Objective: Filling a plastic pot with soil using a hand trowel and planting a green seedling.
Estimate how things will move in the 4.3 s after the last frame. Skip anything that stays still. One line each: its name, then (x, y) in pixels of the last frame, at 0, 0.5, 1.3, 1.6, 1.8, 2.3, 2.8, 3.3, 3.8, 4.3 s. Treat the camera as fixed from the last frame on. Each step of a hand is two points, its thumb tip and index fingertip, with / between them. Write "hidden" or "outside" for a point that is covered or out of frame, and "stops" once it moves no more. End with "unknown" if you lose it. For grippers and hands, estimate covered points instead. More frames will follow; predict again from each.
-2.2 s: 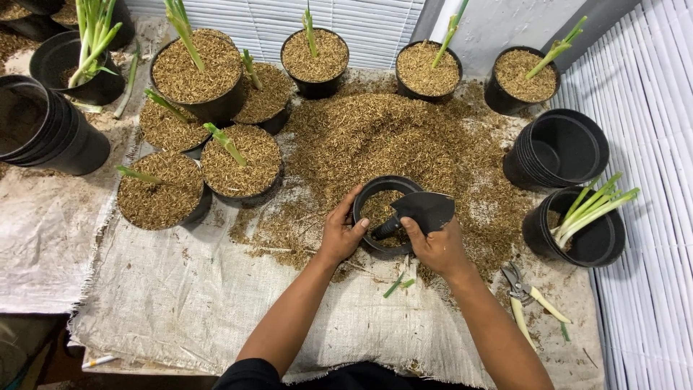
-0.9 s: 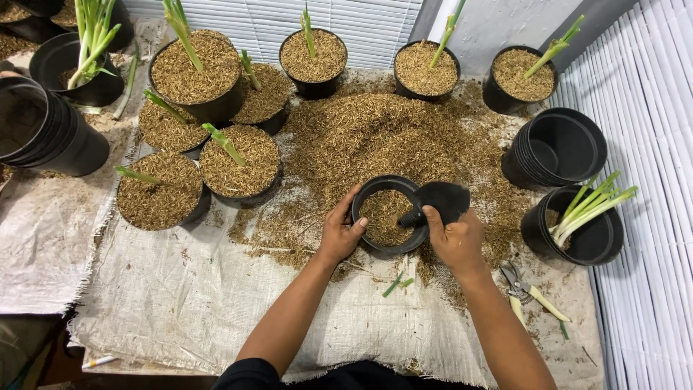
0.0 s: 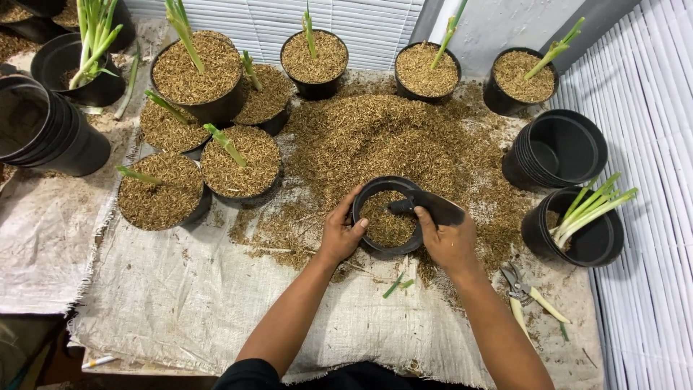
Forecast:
black hand trowel: (427, 206) (420, 201) (439, 200) (442, 202) (445, 201) (461, 189) (477, 186) (447, 182) (489, 221) (459, 218)
right hand: (416, 207)/(421, 224) (415, 204)/(415, 200) (432, 199)/(436, 219) (436, 202)/(437, 225) (442, 205)/(440, 227) (434, 205)/(430, 204) (474, 209)/(494, 193) (449, 212)/(463, 193) (495, 243)/(502, 240) (467, 244)/(471, 236)

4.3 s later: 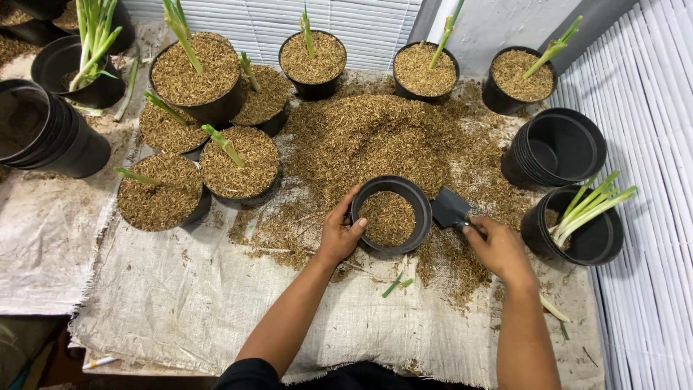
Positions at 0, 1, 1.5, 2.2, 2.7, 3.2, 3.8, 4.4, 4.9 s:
black hand trowel: (459, 217) (441, 193) (438, 206) (446, 192) (464, 176) (421, 198) (429, 197) (432, 201) (417, 202)
left hand: (366, 219)/(359, 189) (366, 222)/(358, 191) (367, 223)/(359, 189) (375, 238)/(358, 187) (373, 233)/(358, 189) (385, 249)/(359, 188) stops
right hand: (467, 243)/(471, 235) (460, 212)/(464, 206) (462, 227)/(462, 214) (458, 217)/(460, 197) (448, 192)/(440, 199) (413, 206)/(421, 235) (413, 198)/(418, 215) (420, 213)/(434, 241) (409, 217)/(419, 244)

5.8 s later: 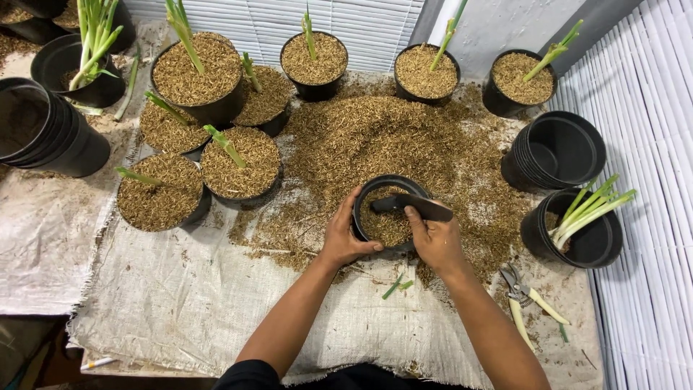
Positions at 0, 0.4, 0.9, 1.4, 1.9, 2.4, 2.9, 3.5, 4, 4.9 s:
black hand trowel: (414, 205) (423, 199) (413, 200) (416, 197) (409, 203) (409, 196) (407, 200) (410, 196) (408, 201) (458, 188)
right hand: (405, 203)/(408, 223) (418, 207)/(423, 236) (405, 209)/(412, 234) (406, 209)/(418, 232) (406, 207)/(412, 229) (403, 204)/(415, 226) (402, 208)/(411, 231) (406, 205)/(413, 222) (401, 201)/(407, 217) (459, 195)/(471, 198)

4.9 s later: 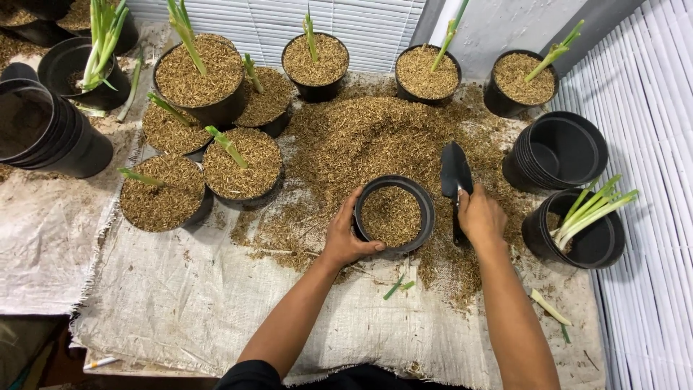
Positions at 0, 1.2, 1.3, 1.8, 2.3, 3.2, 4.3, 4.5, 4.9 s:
right hand: (459, 195)/(471, 197) (400, 227)/(402, 233) (400, 227)/(401, 235) (406, 224)/(411, 235) (405, 227)/(406, 237) (405, 227)/(406, 236) (404, 226)/(399, 231) (403, 222)/(398, 220) (434, 201)/(437, 194)

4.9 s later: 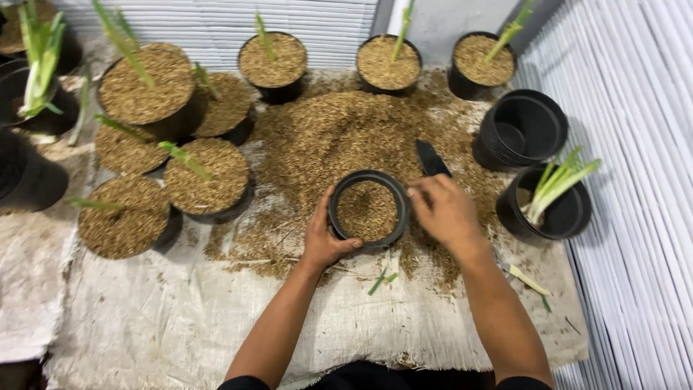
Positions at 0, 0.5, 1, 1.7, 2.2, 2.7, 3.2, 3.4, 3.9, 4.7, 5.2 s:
green onion seedling: hidden hidden (576, 179) (585, 160) (439, 187) (375, 196) (370, 188) stops
left hand: (366, 242)/(331, 186) (359, 240)/(327, 186) (368, 239)/(339, 185) (368, 238)/(340, 183) (371, 241)/(339, 185) (369, 240)/(337, 185) (370, 243)/(338, 185) (378, 240)/(362, 195) (389, 241)/(375, 192) (387, 247)/(376, 192) (388, 248)/(378, 194)
right hand: (410, 194)/(414, 187) (537, 172)/(553, 167) (532, 196)/(542, 200) (545, 166)/(554, 176) (409, 192)/(414, 192) (366, 201)/(379, 201) (366, 201)/(375, 197) (370, 203)/(375, 196) (375, 205)/(377, 200) (396, 226)/(383, 226) (399, 218)/(387, 214)

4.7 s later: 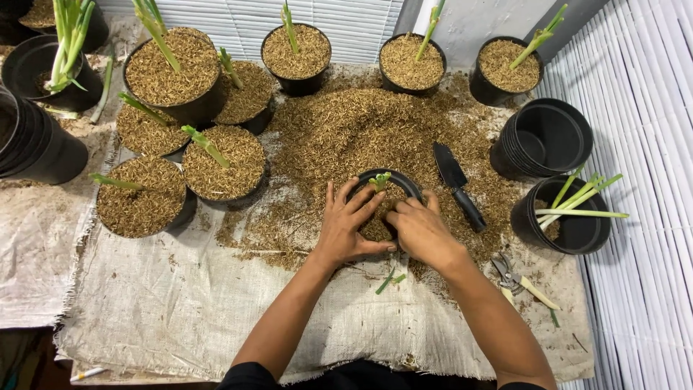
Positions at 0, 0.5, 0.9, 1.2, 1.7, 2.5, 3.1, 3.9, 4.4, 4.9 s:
right hand: (405, 229)/(392, 227) (409, 220)/(396, 215) (405, 210)/(392, 184) (403, 213)/(389, 193) (398, 208)/(395, 206) (390, 239)/(385, 246) (404, 229)/(395, 233) (401, 212)/(390, 210) (434, 183)/(430, 174) (460, 221)/(470, 219)

